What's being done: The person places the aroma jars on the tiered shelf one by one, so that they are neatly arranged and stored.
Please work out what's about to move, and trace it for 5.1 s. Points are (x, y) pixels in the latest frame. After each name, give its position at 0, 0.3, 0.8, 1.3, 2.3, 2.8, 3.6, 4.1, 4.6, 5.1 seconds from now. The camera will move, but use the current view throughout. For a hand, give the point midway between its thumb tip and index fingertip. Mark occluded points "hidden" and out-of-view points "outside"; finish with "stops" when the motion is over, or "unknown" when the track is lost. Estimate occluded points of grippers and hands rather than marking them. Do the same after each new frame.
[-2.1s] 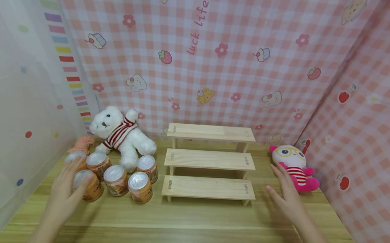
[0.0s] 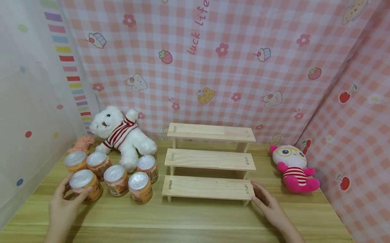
orange aroma jar with silver lid: (86, 185) (84, 183) (81, 172) (88, 157) (138, 140) (163, 134) (204, 125) (222, 121) (229, 121) (228, 123)
left hand: (86, 178) (84, 175) (82, 164) (88, 150) (137, 132) (163, 125) (204, 118) (221, 113) (228, 111) (228, 113)

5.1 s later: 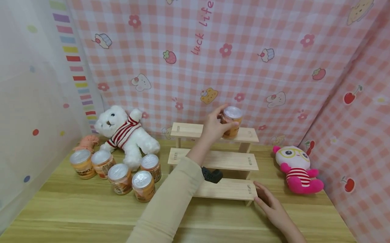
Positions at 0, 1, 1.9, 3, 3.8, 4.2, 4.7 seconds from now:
left hand: (231, 113) (226, 113) (192, 129) (114, 150) (85, 152) stops

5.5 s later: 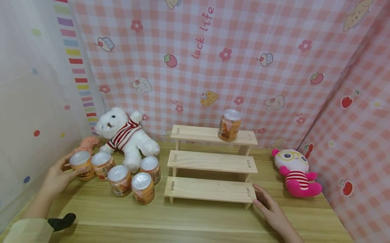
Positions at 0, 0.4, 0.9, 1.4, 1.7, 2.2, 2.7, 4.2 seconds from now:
orange aroma jar with silver lid: (83, 165) (80, 166) (72, 165) (72, 162) (80, 160) (101, 154) (130, 147) (192, 122)
left hand: (84, 158) (80, 159) (72, 158) (72, 156) (81, 153) (102, 147) (131, 140) (191, 115)

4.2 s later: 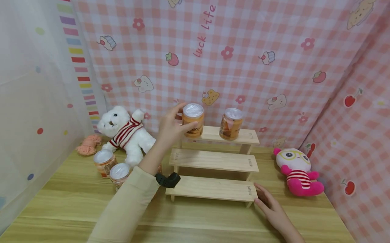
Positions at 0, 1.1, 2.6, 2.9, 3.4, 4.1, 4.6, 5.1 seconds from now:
left hand: (193, 114) (199, 113) (164, 127) (145, 131) (121, 139) (107, 146) (104, 153) (105, 154)

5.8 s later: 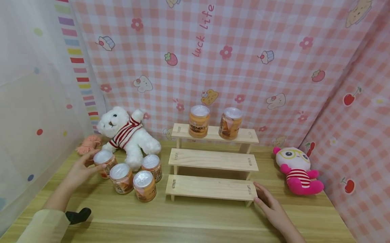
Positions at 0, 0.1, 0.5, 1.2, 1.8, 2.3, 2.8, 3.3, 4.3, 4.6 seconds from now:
orange aroma jar with silver lid: (105, 164) (106, 164) (104, 164) (100, 155) (103, 145) (119, 142) (143, 144) (172, 146) (218, 151) (227, 152)
left hand: (106, 155) (106, 155) (106, 155) (102, 146) (104, 136) (119, 132) (143, 133) (171, 136) (217, 141) (225, 142)

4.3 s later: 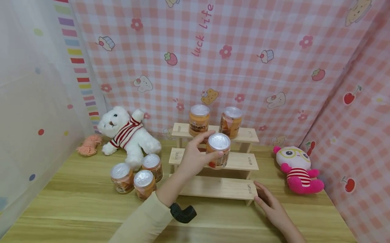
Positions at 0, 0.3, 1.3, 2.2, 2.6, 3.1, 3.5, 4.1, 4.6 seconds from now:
orange aroma jar with silver lid: (218, 151) (227, 151) (231, 151) stops
left hand: (217, 140) (225, 141) (231, 141) (227, 141) (219, 144) (199, 148) (180, 150) (142, 155) (124, 160)

